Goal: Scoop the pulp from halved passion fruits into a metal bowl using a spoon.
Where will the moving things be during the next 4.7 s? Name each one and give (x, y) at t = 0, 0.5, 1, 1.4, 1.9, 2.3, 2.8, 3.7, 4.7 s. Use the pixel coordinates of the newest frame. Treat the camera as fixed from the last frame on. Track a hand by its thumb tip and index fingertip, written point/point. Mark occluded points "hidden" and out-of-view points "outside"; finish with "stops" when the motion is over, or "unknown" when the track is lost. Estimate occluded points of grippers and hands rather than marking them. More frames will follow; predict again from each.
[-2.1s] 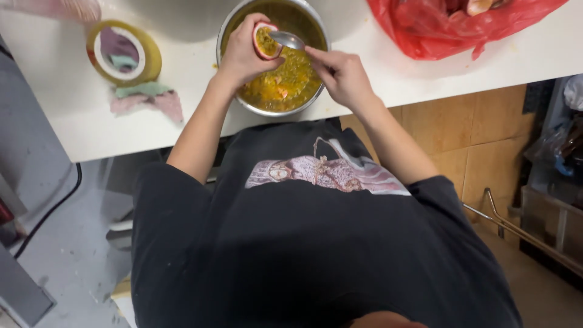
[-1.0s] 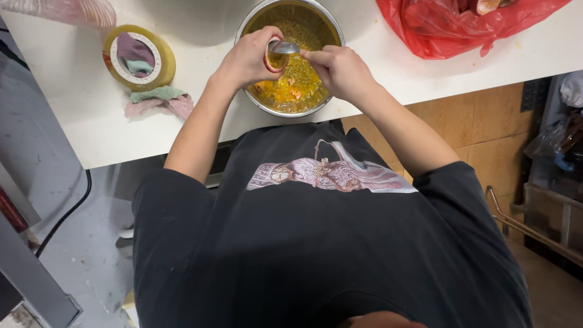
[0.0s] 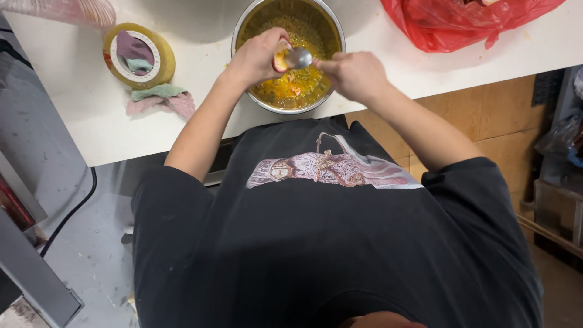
metal spoon: (308, 60) (308, 63) (299, 64) (303, 57) (302, 62) (304, 54) (300, 61) (294, 77) (283, 92)
passion fruit half: (281, 58) (279, 54) (281, 48) (283, 45) (286, 39) (285, 40) (274, 44) (249, 65) (247, 65)
left hand: (286, 71)/(284, 40) (284, 71)/(283, 41) (282, 63)/(281, 33) (286, 61)/(285, 29) (287, 36)/(285, 25) (283, 44)/(284, 25) (276, 55)/(276, 29) (252, 76)/(252, 49) (249, 79)/(243, 42)
right hand: (326, 72)/(318, 68) (326, 75)/(318, 69) (318, 79)/(309, 73) (320, 72)/(313, 63) (319, 75)/(308, 67) (319, 75)/(313, 62) (315, 76)/(307, 64) (310, 87)/(302, 80) (299, 104)/(291, 95)

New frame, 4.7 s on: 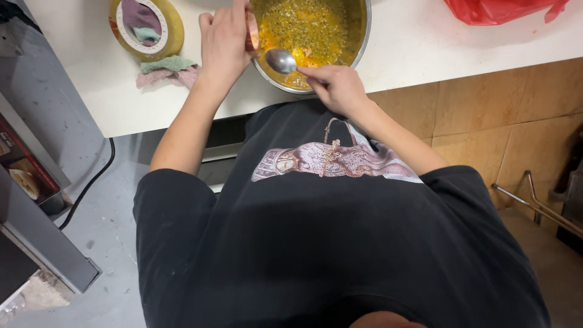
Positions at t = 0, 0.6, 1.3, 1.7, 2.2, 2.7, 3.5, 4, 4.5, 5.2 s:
metal spoon: (291, 66) (284, 58) (278, 53) (290, 45) (274, 55) (271, 53) outside hidden hidden outside
passion fruit half: (251, 34) (247, 44) (243, 43) (242, 37) (241, 41) (236, 41) outside hidden hidden hidden
left hand: (254, 50)/(247, 7) (259, 67)/(250, 17) (257, 66)/(248, 15) (260, 65)/(240, 10) (256, 69)/(244, 16) (253, 67)/(238, 16) outside outside outside outside
right hand: (308, 79)/(299, 69) (302, 73)/(292, 62) (295, 68)/(284, 57) (309, 65)/(300, 50) (292, 72)/(282, 59) (290, 67)/(280, 59) outside unknown

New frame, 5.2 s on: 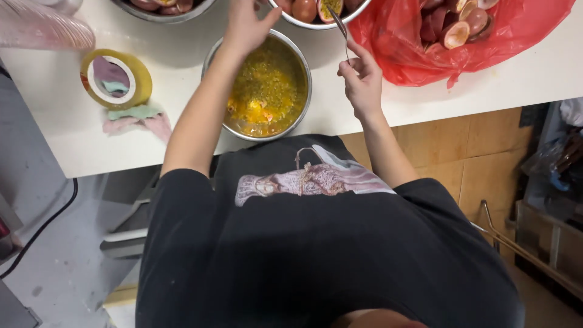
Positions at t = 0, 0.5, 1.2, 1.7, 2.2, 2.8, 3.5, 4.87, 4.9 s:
metal spoon: (343, 32) (355, 82) (290, 103) (259, 110) (261, 115) (258, 115) (263, 109) (291, 105) (294, 104)
passion fruit half: hidden hidden (246, 85) (247, 99) (245, 95) (244, 95) (247, 90) (246, 87) (248, 85)
left hand: (279, 9)/outside outside (230, 67)/(249, 66) (228, 81)/(251, 83) (231, 77)/(249, 81) (236, 80)/(249, 81) (239, 80)/(252, 81) (233, 71)/(244, 63) (240, 70)/(247, 62)
right hand: (340, 68)/(347, 45) (349, 110)/(357, 92) (308, 125)/(302, 107) (282, 128)/(270, 115) (279, 128)/(267, 119) (276, 126)/(267, 119) (282, 122)/(272, 116) (302, 122)/(298, 109) (306, 122)/(302, 109)

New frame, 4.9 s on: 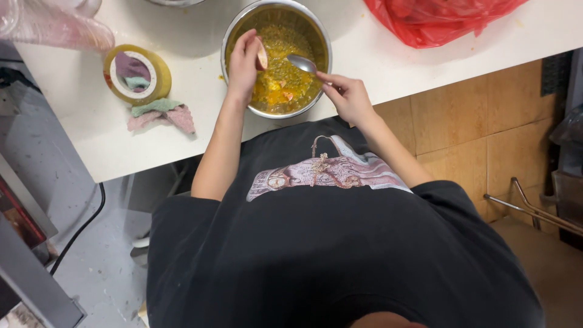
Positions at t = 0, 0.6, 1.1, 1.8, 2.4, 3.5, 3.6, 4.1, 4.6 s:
metal spoon: (311, 68) (355, 63) (362, 50) (369, 45) (318, 38) (315, 50) (316, 50) (316, 50) (318, 62)
right hand: (324, 86)/(318, 73) (363, 81)/(361, 68) (372, 70)/(370, 56) (376, 67)/(373, 53) (339, 58)/(329, 41) (335, 66)/(324, 55) (337, 65)/(326, 54) (337, 65)/(327, 53) (340, 77)/(326, 66)

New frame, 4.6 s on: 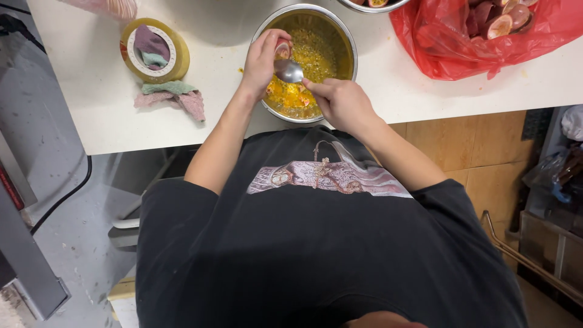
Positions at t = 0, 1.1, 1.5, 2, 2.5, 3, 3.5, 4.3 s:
metal spoon: (297, 76) (301, 76) (303, 70) (305, 67) (323, 65) (314, 83) (291, 86) (294, 85)
passion fruit half: (282, 52) (285, 53) (288, 48) (293, 44) (296, 46) (266, 51) (255, 59) (250, 63)
left hand: (275, 33)/(291, 39) (277, 33)/(291, 39) (278, 29)/(295, 33) (287, 29)/(301, 33) (287, 25)/(304, 31) (275, 44)/(273, 37) (267, 57)/(257, 37) (263, 64)/(252, 46)
right hand: (317, 93)/(304, 81) (322, 92)/(314, 83) (321, 89)/(312, 79) (323, 86)/(317, 77) (340, 87)/(331, 76) (328, 99)/(323, 86) (306, 101)/(296, 88) (306, 100)/(297, 91)

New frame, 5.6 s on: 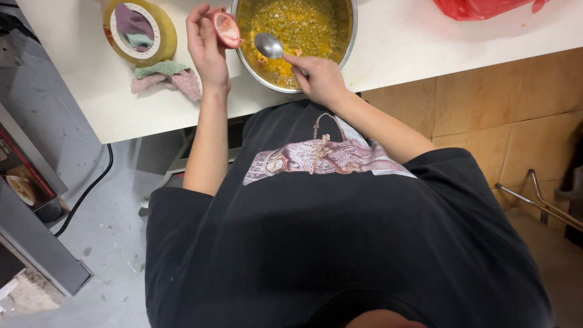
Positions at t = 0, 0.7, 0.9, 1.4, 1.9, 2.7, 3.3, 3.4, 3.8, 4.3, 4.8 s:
metal spoon: (277, 51) (326, 52) (335, 60) (367, 54) (362, 51) (338, 16) (288, 23) (283, 22) (284, 36) (277, 23) (290, 36)
passion fruit half: (226, 29) (291, 3) outside outside stops
passion fruit half: hidden hidden hidden hidden outside (284, 11) (264, 27) stops
left hand: (207, 23)/(207, 6) outside outside unknown
right hand: (295, 72)/(285, 60) (340, 66)/(334, 52) (348, 74)/(340, 61) (370, 64)/(364, 53) (375, 67)/(367, 55) (358, 41)/(351, 24) (313, 42)/(302, 28) (308, 40)/(297, 27) (307, 48)/(296, 42) (301, 38)/(290, 28) (310, 49)/(300, 46)

